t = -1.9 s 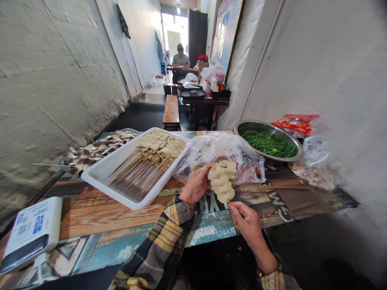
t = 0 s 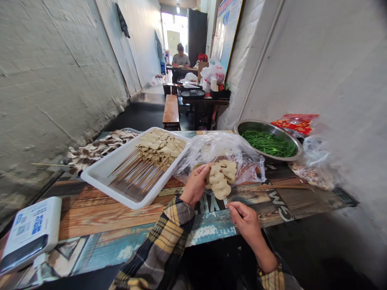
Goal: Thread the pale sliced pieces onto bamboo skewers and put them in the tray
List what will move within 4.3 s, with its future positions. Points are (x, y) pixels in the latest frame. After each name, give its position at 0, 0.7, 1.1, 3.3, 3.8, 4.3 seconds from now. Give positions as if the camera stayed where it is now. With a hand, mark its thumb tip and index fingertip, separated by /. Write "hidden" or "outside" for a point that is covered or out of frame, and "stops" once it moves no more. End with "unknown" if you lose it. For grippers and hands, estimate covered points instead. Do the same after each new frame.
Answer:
bamboo skewer loaded with pale slices: (220, 186) (219, 183) (223, 180) (148, 146) (156, 142) hidden
right hand: (230, 206)/(226, 211) (227, 208)/(224, 208) (230, 206)/(226, 205) (146, 161)/(139, 161) (151, 158)/(152, 146) (188, 158)/(185, 142)

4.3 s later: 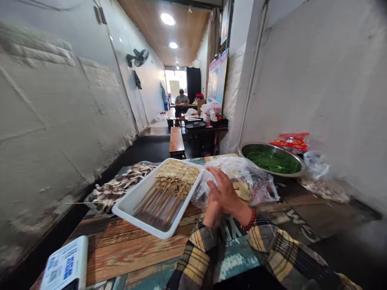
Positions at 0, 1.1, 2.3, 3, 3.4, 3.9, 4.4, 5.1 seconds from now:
bunch of bare bamboo skewers: (301, 204) (301, 204) (284, 233) (281, 235) (282, 230) (297, 204) (299, 198) (299, 198)
single bamboo skewer: hidden hidden hidden hidden hidden hidden (268, 200) (262, 187)
left hand: (226, 191)/(228, 192) (230, 188)/(229, 188) (243, 204)/(243, 206) (244, 216)/(248, 222) (243, 208)/(241, 214) (221, 184)/(218, 192) (226, 186)/(224, 195) (237, 201)/(238, 188)
right hand: (209, 181)/(205, 168) (277, 205)/(271, 201) (261, 219)/(258, 224) (260, 224)/(261, 232) (260, 220)/(262, 227) (290, 205)/(283, 203) (273, 205)/(266, 200) (268, 185)/(262, 190)

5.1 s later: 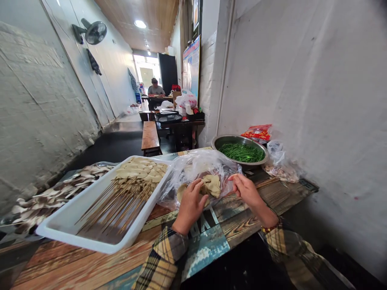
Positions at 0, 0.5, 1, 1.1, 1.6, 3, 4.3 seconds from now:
single bamboo skewer: (229, 180) hidden hidden hidden hidden (211, 180) (212, 207)
pale oval slice: hidden hidden hidden (214, 181) (200, 189) (185, 182) (201, 190)
left hand: (206, 196)/(206, 184) (207, 207)/(211, 192) (206, 197)/(208, 192) (205, 194)/(207, 191) (199, 189)/(202, 187) (186, 183)/(187, 182) (203, 193)/(202, 191)
right hand: (233, 177)/(229, 182) (216, 194)/(214, 188) (219, 180)/(218, 185) (217, 181)/(217, 187) (203, 195)/(202, 195) (214, 185)/(211, 181) (218, 214)/(210, 209)

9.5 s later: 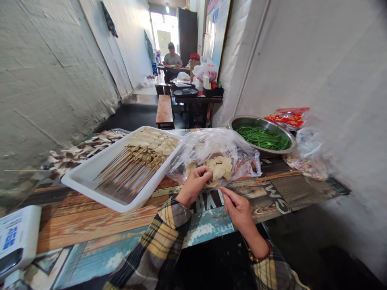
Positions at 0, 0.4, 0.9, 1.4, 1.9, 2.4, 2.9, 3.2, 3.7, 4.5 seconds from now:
single bamboo skewer: (218, 187) (218, 187) (221, 190) (219, 189) (221, 189) (228, 187) (244, 190) (243, 187) (241, 190) (219, 194)
pale oval slice: (210, 174) (209, 174) (213, 175) (211, 172) (215, 173) (219, 170) (245, 172) (243, 171) (241, 173) (212, 182)
pale oval slice: hidden hidden hidden hidden hidden hidden hidden (225, 161) (217, 162) (205, 165)
left hand: (215, 173)/(215, 177) (215, 173)/(214, 179) (220, 177)/(219, 182) (216, 172)/(214, 177) (219, 172)/(213, 178) (220, 168)/(218, 169) (230, 177)/(228, 176) (227, 166)/(226, 172) (215, 160)/(211, 161) (205, 168)/(199, 166)
right hand: (224, 196)/(218, 188) (224, 195)/(218, 190) (224, 193)/(221, 194) (222, 192)/(218, 196) (224, 194)/(219, 197) (232, 189)/(226, 192) (246, 185)/(238, 186) (245, 185)/(237, 186) (242, 187)/(235, 188) (222, 197)/(216, 200)

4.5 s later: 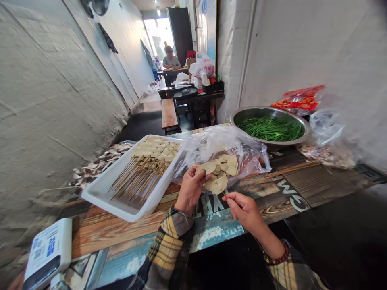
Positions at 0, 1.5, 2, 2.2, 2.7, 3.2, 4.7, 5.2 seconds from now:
pale oval slice: (206, 168) (205, 168) (214, 170) (211, 171) (211, 171) (210, 171) (209, 173) (210, 174)
left hand: (206, 171)/(201, 169) (209, 171)/(205, 170) (213, 173)/(208, 172) (212, 173)/(206, 173) (209, 172)/(206, 173) (208, 173)/(205, 173) (208, 172)/(207, 176) (208, 173)/(208, 176)

